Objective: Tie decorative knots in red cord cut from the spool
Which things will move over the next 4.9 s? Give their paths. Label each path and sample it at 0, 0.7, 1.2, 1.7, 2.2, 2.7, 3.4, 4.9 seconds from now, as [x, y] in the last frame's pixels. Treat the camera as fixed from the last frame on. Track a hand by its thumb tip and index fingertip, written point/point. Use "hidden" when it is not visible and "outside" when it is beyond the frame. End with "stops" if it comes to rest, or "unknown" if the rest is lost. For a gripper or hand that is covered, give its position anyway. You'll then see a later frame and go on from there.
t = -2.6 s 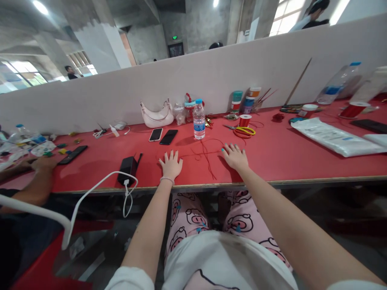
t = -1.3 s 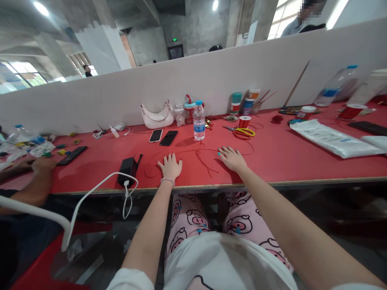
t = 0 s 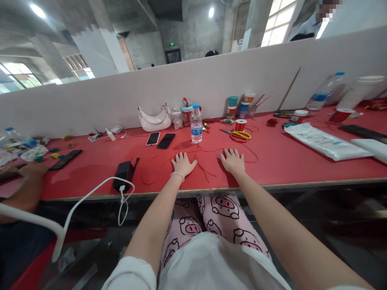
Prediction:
left hand: [196, 161]/[185, 153] [202, 163]/[188, 152] [201, 163]/[187, 152] [202, 163]/[188, 152] [205, 159]/[195, 149] [206, 161]/[192, 149] [205, 161]/[197, 149] [205, 162]/[193, 149]
right hand: [221, 154]/[225, 149] [225, 154]/[234, 150] [230, 151]/[242, 148] [226, 151]/[229, 144] [206, 153]/[204, 146] [206, 150]/[206, 145] [207, 150]/[207, 145] [208, 149]/[211, 144]

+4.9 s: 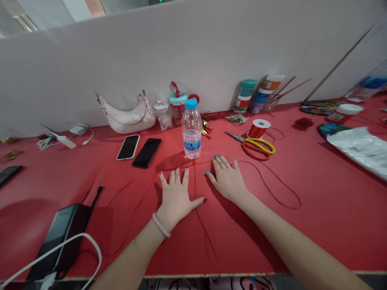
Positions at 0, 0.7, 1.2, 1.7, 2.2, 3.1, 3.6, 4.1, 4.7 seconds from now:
right hand: [209, 170]/[212, 159] [222, 168]/[218, 170] [218, 172]/[211, 172] [209, 178]/[204, 178] [210, 173]/[206, 176] [224, 163]/[220, 162] [226, 164]/[222, 163] stops

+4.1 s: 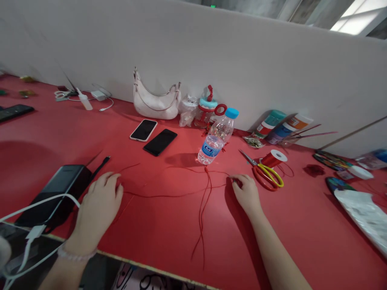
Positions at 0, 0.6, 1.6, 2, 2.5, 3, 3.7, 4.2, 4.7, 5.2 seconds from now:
right hand: [235, 182]/[228, 178] [234, 181]/[227, 179] [226, 182]/[222, 178] [219, 192]/[211, 190] [209, 196]/[207, 200] [216, 192]/[212, 197] [216, 191]/[211, 193] [220, 185]/[215, 186] [216, 183]/[212, 179] [232, 176]/[233, 177]

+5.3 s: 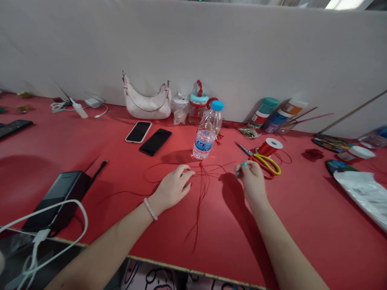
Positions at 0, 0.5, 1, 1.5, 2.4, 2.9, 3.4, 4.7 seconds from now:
left hand: [189, 183]/[194, 174] [182, 178]/[185, 164] [177, 174]/[178, 159] [171, 171]/[174, 157] [184, 178]/[181, 164] [181, 175]/[177, 163] [176, 171]/[167, 161] [178, 176]/[172, 164]
right hand: [241, 165]/[245, 165] [238, 165]/[241, 153] [244, 170]/[243, 157] [230, 172]/[229, 159] [218, 175]/[222, 163] [219, 176]/[222, 164] [224, 173]/[230, 163] [216, 174]/[222, 165]

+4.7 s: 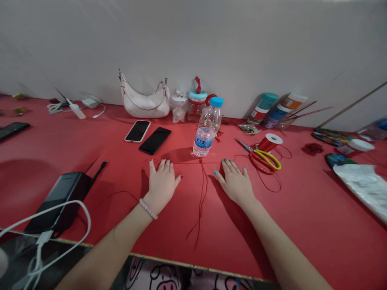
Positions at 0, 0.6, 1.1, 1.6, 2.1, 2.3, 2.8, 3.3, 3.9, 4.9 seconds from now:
red knotted cord: [203, 172] [202, 171] [201, 174] [203, 183] [203, 181] [202, 179] [200, 178] [200, 182] stops
left hand: [179, 174]/[173, 163] [148, 183]/[145, 172] [140, 228]/[145, 213] [171, 218]/[177, 220] [190, 219]/[195, 192] [197, 232]/[201, 211] [183, 231]/[188, 230] [185, 229]/[193, 233] [185, 229]/[192, 235] [188, 230]/[192, 235]
right hand: [216, 171]/[222, 162] [209, 182]/[203, 169] [209, 187]/[200, 179] [181, 242]/[175, 222] [259, 200]/[252, 199] [274, 182]/[268, 180] [263, 160]/[258, 159] [242, 212]/[238, 217] [242, 232]/[242, 238] [209, 215]/[209, 221]

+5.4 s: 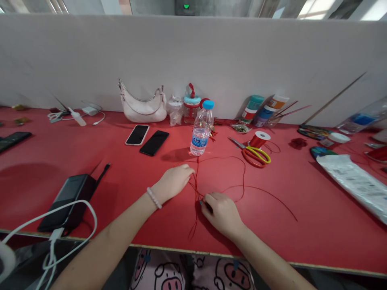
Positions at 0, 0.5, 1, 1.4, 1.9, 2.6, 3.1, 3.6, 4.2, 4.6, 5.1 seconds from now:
red knotted cord: [197, 177] [197, 176] [200, 172] [200, 172] [200, 169] stops
left hand: [189, 175]/[192, 178] [187, 172]/[188, 176] [131, 146]/[128, 141] [178, 171]/[175, 158] [182, 169]/[176, 156] [178, 166]/[169, 155] [181, 169]/[173, 156] [188, 176]/[180, 159] [201, 174]/[192, 157] [206, 178]/[189, 156] [205, 178]/[185, 156]
right hand: [206, 201]/[206, 207] [206, 201]/[205, 203] [210, 197]/[209, 179] [219, 187]/[225, 173] [243, 173]/[252, 164] [221, 170]/[228, 159] [218, 167]/[222, 157] [210, 171]/[212, 159] [207, 177]/[203, 163] [208, 174]/[209, 161] [210, 172]/[212, 160]

